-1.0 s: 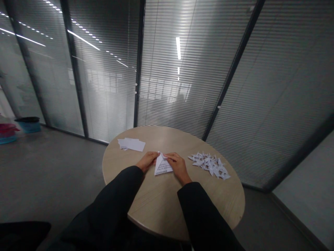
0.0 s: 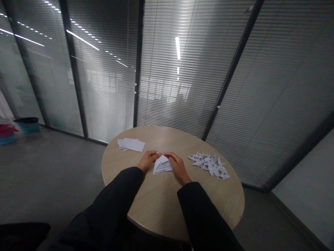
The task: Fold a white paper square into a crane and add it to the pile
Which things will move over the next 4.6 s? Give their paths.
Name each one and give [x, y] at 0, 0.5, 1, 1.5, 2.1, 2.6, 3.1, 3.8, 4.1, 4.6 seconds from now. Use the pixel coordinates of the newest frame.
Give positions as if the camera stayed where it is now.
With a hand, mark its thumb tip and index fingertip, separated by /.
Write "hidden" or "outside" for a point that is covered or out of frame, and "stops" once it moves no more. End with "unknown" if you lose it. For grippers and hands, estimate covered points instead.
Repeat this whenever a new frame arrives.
white printed origami paper: [162, 165] [161, 166] [161, 169] [161, 169] [161, 163] [164, 164] [164, 162] [165, 158] [161, 156] [161, 155]
left hand: [162, 154]/[162, 159] [163, 154]/[162, 159] [165, 158]/[162, 160] [164, 155]/[162, 162] [158, 149]/[159, 153] [163, 155]/[162, 159] [161, 153]/[161, 157] [162, 157]/[161, 153] [159, 152]/[159, 153] [161, 153]/[158, 155]
right hand: [170, 157]/[164, 154] [163, 160]/[164, 162] [163, 161]/[164, 164] [164, 161]/[165, 164] [166, 158]/[165, 157] [168, 157]/[167, 161] [167, 157]/[168, 157] [171, 155]/[175, 155] [169, 161]/[163, 156] [164, 162]/[163, 161]

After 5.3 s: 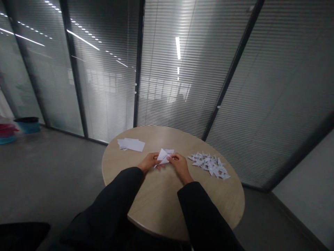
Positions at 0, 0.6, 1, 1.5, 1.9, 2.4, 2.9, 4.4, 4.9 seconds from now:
left hand: [166, 162]/[166, 158] [164, 161]/[163, 161] [164, 158]/[164, 161] [165, 160]/[165, 151] [163, 155]/[162, 156] [163, 156]/[162, 155] [161, 154]/[158, 146] [164, 160]/[161, 153] [164, 160]/[162, 153]
right hand: [167, 157]/[169, 158] [170, 155]/[172, 156] [172, 154]/[174, 155] [171, 154]/[174, 156] [169, 155]/[177, 145] [169, 156]/[171, 155] [163, 162]/[165, 159] [162, 165]/[163, 167] [164, 163]/[164, 164]

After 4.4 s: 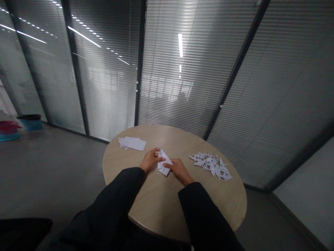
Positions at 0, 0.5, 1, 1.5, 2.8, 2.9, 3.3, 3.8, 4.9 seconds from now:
left hand: [165, 160]/[162, 152] [166, 160]/[163, 153] [165, 161]/[162, 153] [163, 153]/[165, 154] [160, 149]/[161, 153] [160, 149]/[161, 153] [159, 148]/[159, 153] [159, 147]/[161, 153] [154, 147]/[155, 151]

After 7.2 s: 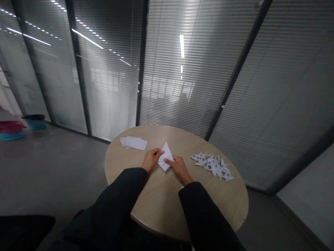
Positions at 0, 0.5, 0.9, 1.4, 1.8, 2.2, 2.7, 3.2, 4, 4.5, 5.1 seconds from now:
white printed origami paper: [166, 157] [168, 155] [169, 155] [167, 159] [166, 160] [166, 156] [159, 150] [166, 161] [165, 160] [165, 165] [165, 160]
left hand: [164, 152]/[163, 156] [165, 152]/[164, 156] [164, 153]/[164, 156] [165, 156]/[165, 156] [165, 157]/[166, 158] [163, 153]/[164, 154] [156, 148]/[157, 149] [167, 161]/[166, 151] [165, 155]/[165, 157] [166, 158]/[166, 159] [162, 153]/[160, 158]
right hand: [164, 159]/[164, 159] [166, 158]/[166, 157] [167, 157]/[167, 156] [170, 155]/[173, 150] [168, 157]/[167, 157] [172, 156]/[170, 157] [180, 153]/[180, 154] [174, 154]/[173, 151] [173, 154]/[172, 150] [170, 161]/[172, 152] [173, 155]/[177, 149]

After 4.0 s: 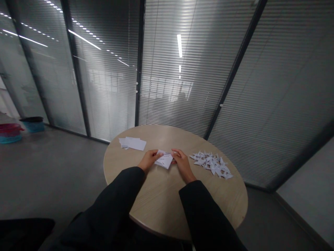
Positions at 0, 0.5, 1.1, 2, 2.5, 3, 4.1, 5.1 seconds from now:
white printed origami paper: [164, 160] [164, 165] [164, 159] [168, 165] [169, 163] [165, 161] [160, 162] [162, 166]
left hand: [164, 155]/[164, 157] [165, 158]/[165, 159] [161, 153]/[159, 158] [166, 161]/[169, 161] [166, 158]/[166, 160] [163, 154]/[163, 154] [162, 153]/[160, 151] [163, 157]/[165, 150]
right hand: [171, 153]/[171, 150] [169, 160]/[171, 152] [172, 154]/[175, 148] [172, 159]/[173, 152] [175, 161]/[173, 152] [170, 157]/[173, 150] [166, 159]/[164, 153] [165, 159]/[165, 158]

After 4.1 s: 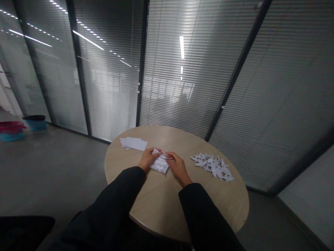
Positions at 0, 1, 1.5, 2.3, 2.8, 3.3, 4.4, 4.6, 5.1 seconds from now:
white printed origami paper: [161, 162] [162, 167] [162, 168] [163, 169] [162, 170] [167, 163] [167, 170] [168, 169] [169, 152]
left hand: [163, 153]/[161, 152] [164, 157]/[165, 151] [162, 152]/[161, 147] [165, 159]/[162, 161] [163, 152]/[161, 160] [163, 153]/[164, 157] [167, 162]/[168, 154] [166, 161]/[166, 157] [161, 151]/[159, 148]
right hand: [167, 160]/[165, 154] [165, 159]/[166, 159] [166, 162]/[167, 162] [166, 161]/[167, 163] [166, 162]/[167, 163] [170, 158]/[170, 159] [167, 161]/[168, 160] [167, 158]/[167, 159] [174, 153]/[177, 149]

